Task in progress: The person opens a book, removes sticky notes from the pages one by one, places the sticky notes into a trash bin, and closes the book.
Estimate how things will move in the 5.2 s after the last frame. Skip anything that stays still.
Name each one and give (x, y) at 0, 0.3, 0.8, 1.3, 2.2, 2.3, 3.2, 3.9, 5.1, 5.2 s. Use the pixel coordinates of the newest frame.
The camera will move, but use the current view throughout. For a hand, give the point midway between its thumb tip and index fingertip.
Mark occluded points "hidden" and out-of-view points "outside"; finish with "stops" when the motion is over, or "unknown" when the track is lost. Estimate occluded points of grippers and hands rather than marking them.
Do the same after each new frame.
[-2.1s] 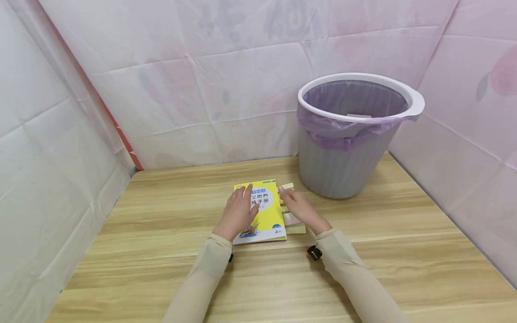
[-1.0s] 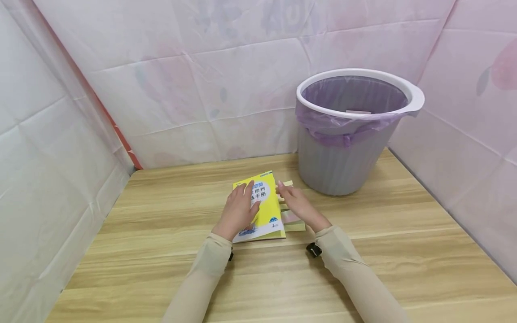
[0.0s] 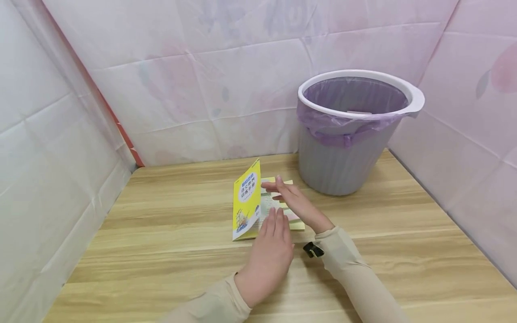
yellow paperback book: (256, 206) (257, 207) (256, 207) (244, 208) (238, 211) stops
pale green square sticky note: (267, 184) (267, 184) (267, 184) (267, 184) (267, 184) (267, 184) (267, 184) (255, 185) (253, 181) (252, 181)
left hand: (297, 234) (289, 227) (268, 216) (246, 218) (248, 222) stops
right hand: (276, 183) (273, 183) (278, 217) (283, 227) (285, 224) unknown

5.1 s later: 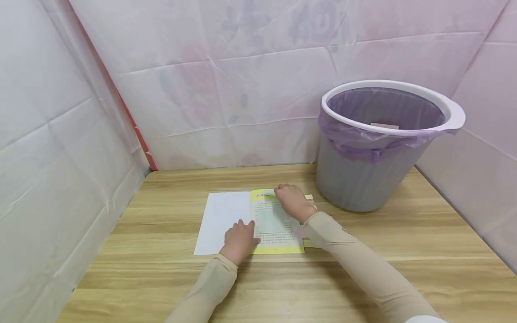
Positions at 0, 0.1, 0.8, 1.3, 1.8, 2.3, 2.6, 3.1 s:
pale green square sticky note: (272, 193) (272, 193) (275, 190) (277, 186) (280, 183) (283, 179) (285, 177) (291, 154)
right hand: (288, 197) (289, 197) (294, 192) (297, 189) (302, 188) (306, 184) (307, 181) (309, 166)

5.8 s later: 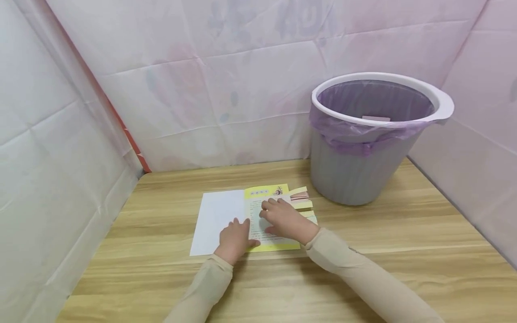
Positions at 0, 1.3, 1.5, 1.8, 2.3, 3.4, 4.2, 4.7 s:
pale green square sticky note: (264, 222) (257, 223) (256, 222) (261, 214) (266, 208) (271, 196) (277, 188) (302, 143)
right hand: (272, 228) (262, 228) (262, 228) (272, 212) (282, 207) (291, 196) (299, 191) (331, 146)

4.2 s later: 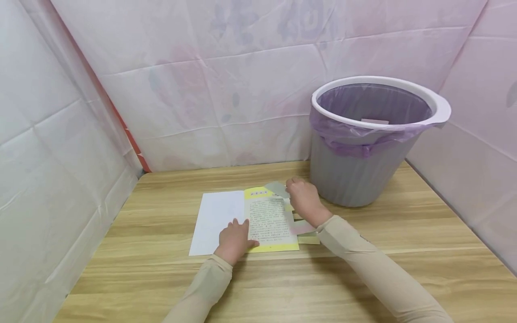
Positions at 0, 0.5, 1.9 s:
pale green square sticky note: (277, 188) (302, 144) hidden
right hand: (298, 192) (331, 147) (381, 111)

